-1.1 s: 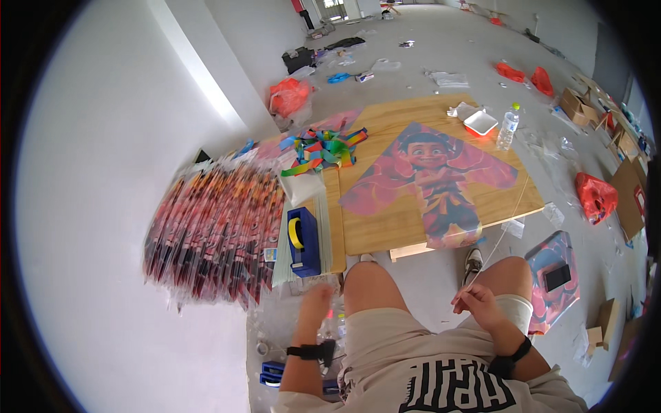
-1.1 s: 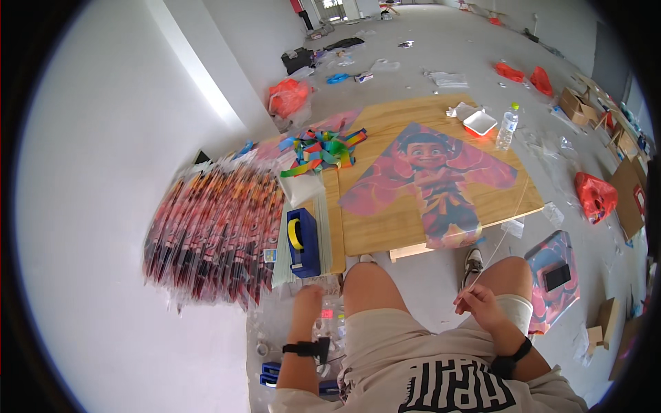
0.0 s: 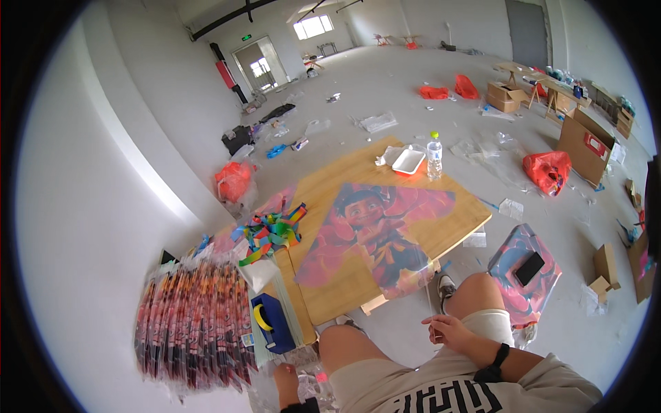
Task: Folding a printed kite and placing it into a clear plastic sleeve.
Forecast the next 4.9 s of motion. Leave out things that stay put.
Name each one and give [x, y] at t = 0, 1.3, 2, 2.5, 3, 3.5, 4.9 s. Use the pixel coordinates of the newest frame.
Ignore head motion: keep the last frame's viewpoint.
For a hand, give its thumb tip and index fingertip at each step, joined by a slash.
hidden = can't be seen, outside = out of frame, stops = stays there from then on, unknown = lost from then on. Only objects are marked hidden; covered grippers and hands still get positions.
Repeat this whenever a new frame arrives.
thin white kite rod: [429, 294] [374, 340] [378, 338] [364, 257] [371, 240] [377, 236] [377, 232]
left hand: [293, 367]/[291, 367] [284, 355]/[286, 349] [308, 346]/[291, 331] [333, 229]/[330, 226] [351, 219]/[352, 215] [354, 219]/[357, 209] [360, 218]/[359, 207]
right hand: [431, 324]/[423, 326] [471, 317]/[466, 316] [469, 317]/[462, 321] [427, 321]/[424, 317] [399, 279]/[391, 268] [401, 277]/[391, 257] [403, 275]/[395, 260]

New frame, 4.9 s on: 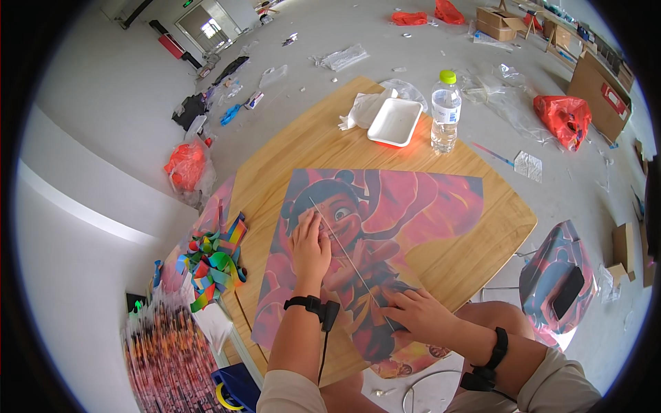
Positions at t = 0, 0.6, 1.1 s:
thin white kite rod: [352, 264] [352, 261] [339, 243]
right hand: [399, 335]/[385, 317] [397, 326]/[385, 307] [380, 304]/[370, 287]

